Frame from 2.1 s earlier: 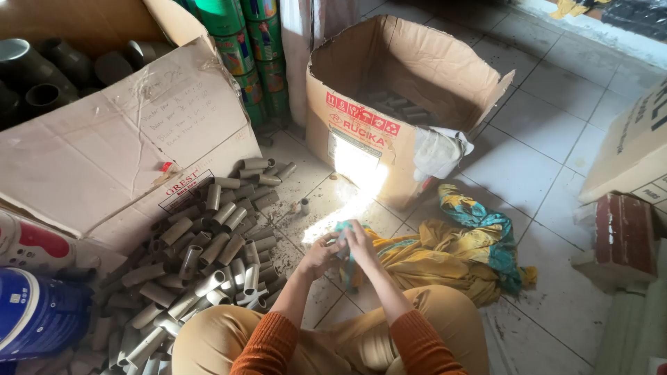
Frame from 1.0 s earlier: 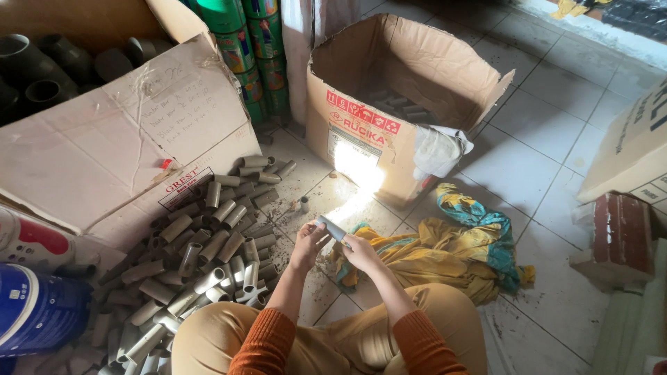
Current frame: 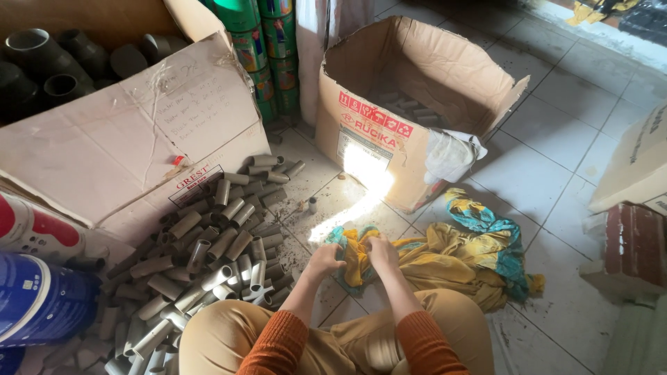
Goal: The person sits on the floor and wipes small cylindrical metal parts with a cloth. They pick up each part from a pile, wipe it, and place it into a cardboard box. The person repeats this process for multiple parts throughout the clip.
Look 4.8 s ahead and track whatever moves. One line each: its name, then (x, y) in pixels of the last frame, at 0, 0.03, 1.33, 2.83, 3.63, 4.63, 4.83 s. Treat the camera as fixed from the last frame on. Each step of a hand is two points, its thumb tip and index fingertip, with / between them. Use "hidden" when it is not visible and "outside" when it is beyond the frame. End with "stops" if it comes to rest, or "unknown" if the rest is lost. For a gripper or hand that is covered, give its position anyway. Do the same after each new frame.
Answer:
yellow and teal cloth: (450, 258) (450, 258) (459, 284) (450, 252) stops
short grey tube: (265, 160) (265, 160) (253, 179) (346, 233) (359, 233) (343, 234) (350, 245)
left hand: (348, 265)/(342, 250) (349, 265)/(341, 250) (247, 182)/(238, 182) (339, 236)/(336, 234) (349, 232)/(346, 233) (348, 227)/(337, 226) (350, 237)/(350, 237)
right hand: (370, 248)/(366, 241) (370, 251)/(366, 244) (364, 268)/(357, 259) (366, 213)/(368, 212) (380, 228)/(381, 226) (348, 242)/(359, 241) (354, 227)/(356, 228)

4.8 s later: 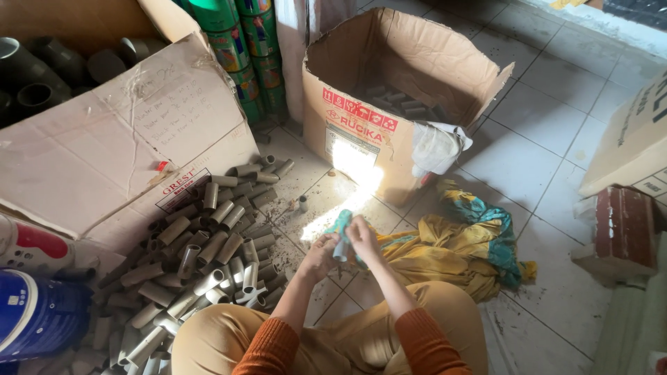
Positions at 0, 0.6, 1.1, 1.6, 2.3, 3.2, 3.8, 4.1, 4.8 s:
short grey tube: (340, 248) (328, 237) (335, 227) (321, 230) (325, 225) (327, 229) (328, 224) (321, 227) (307, 226)
left hand: (341, 237)/(341, 237) (331, 231)/(330, 234) (333, 230)/(325, 221) (323, 224)/(321, 218) (332, 231)/(326, 219) (335, 231)/(328, 227) (332, 229)/(321, 215) (332, 227)/(326, 221) (303, 225)/(291, 222)
right hand: (345, 228)/(347, 228) (337, 239)/(344, 237) (362, 219)/(371, 213) (333, 270)/(328, 262) (333, 259)/(330, 255) (337, 249)/(331, 225) (340, 245)/(332, 231) (336, 264)/(328, 257) (371, 216)/(372, 216)

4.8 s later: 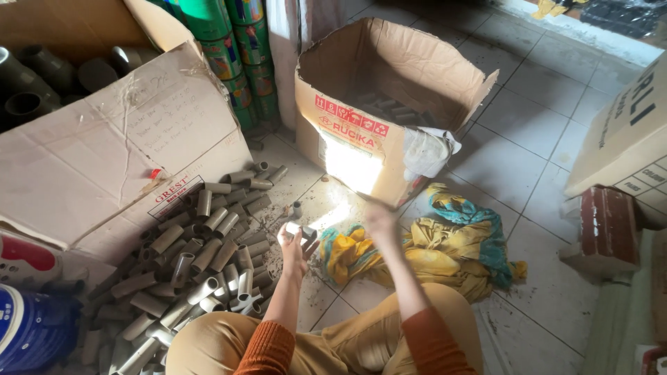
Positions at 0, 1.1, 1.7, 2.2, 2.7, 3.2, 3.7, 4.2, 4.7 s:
whitish grey rag: (428, 152) (407, 215) (383, 226) (372, 247) (359, 238) (366, 236) (352, 257) (360, 259) (361, 261)
short grey tube: (301, 231) (329, 230) (335, 225) (354, 243) (337, 242) (338, 247) (334, 243) (339, 244) (343, 241)
left hand: (297, 231)/(285, 228) (334, 239)/(336, 215) (332, 231)/(333, 218) (348, 243)/(350, 235) (340, 237)/(336, 238) (351, 254)/(346, 240) (346, 243)/(348, 247) (355, 237)/(347, 239) (357, 250)/(351, 234)
right hand: (364, 220)/(365, 220) (430, 140)/(431, 150) (355, 215)/(357, 217) (348, 221)/(350, 220) (337, 233)/(341, 230) (357, 241)/(378, 218) (345, 235)/(345, 234) (358, 223)/(359, 237) (359, 222)/(358, 234)

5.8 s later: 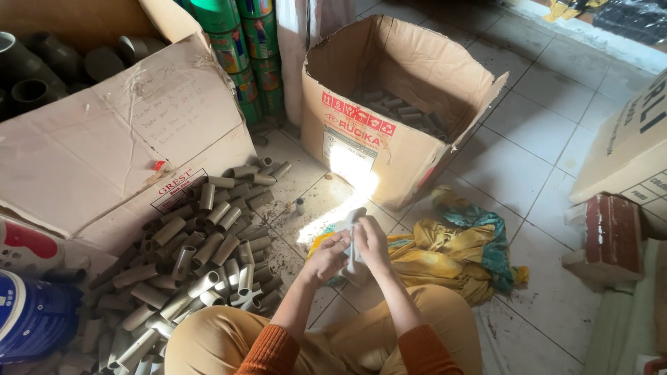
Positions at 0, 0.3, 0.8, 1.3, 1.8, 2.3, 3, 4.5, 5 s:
whitish grey rag: (352, 250) (353, 256) (362, 267) (359, 252) (343, 267) (351, 265) (345, 274) (345, 274) (431, 160)
short grey tube: (343, 242) (339, 239) (350, 242) (339, 229) (324, 226) (334, 223) (328, 218) (319, 224) (314, 222)
left hand: (352, 238)/(354, 234) (350, 237)/(344, 232) (359, 256)/(354, 235) (342, 232)/(332, 223) (323, 221)/(320, 211) (333, 230)/(324, 204) (337, 224)/(332, 215) (315, 214)/(306, 219) (311, 214)/(305, 215)
right hand: (355, 226)/(354, 221) (343, 232)/(342, 223) (355, 229)/(352, 230) (370, 218)/(376, 212) (337, 257)/(336, 244) (340, 245)/(345, 238) (341, 247)/(342, 249) (348, 241)/(343, 241) (436, 134)/(467, 102)

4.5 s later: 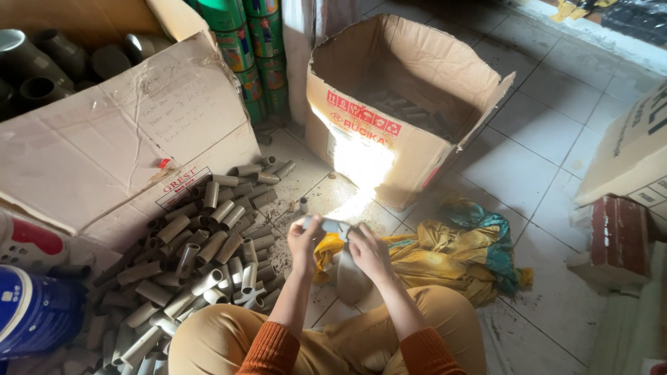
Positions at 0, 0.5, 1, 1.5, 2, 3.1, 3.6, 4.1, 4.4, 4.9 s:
yellow and teal cloth: (444, 259) (444, 259) (444, 259) (444, 259) (444, 259) (460, 264) (456, 251) (460, 247) stops
whitish grey rag: (351, 274) (439, 161) (462, 153) stops
short grey tube: (323, 224) (318, 221) (350, 195) (440, 100) hidden hidden hidden hidden hidden hidden
short grey tube: (285, 170) (285, 170) (285, 170) (285, 170) (274, 180) (306, 209) (344, 245) (340, 252) (348, 244) (348, 243)
left hand: (319, 213)/(310, 218) (316, 213)/(309, 215) (326, 216)/(326, 212) (322, 222)/(321, 220) (276, 187)/(279, 180) (323, 213)/(310, 207) (355, 234)/(354, 236) (348, 232)/(347, 238) (361, 239)/(358, 238) (371, 250)/(361, 237)
right hand: (352, 241)/(347, 241) (442, 134)/(474, 102) (361, 200)/(360, 184) (439, 119)/(473, 82) (346, 245)/(341, 237) (373, 229)/(369, 226) (357, 224)/(363, 222) (345, 230)/(360, 215) (363, 223)/(375, 219) (360, 226)/(363, 225)

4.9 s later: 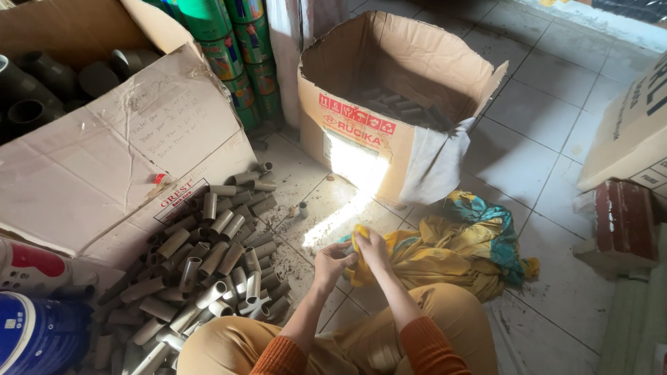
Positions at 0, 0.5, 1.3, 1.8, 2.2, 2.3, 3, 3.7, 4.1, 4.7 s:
left hand: (365, 255)/(354, 243) (345, 237)/(345, 239) (357, 245)/(350, 238) (349, 236)/(344, 232) (359, 246)/(350, 235) (356, 241)/(345, 239) (358, 250)/(352, 236) (362, 257)/(355, 242) (362, 257)/(351, 242) (353, 246)/(344, 238)

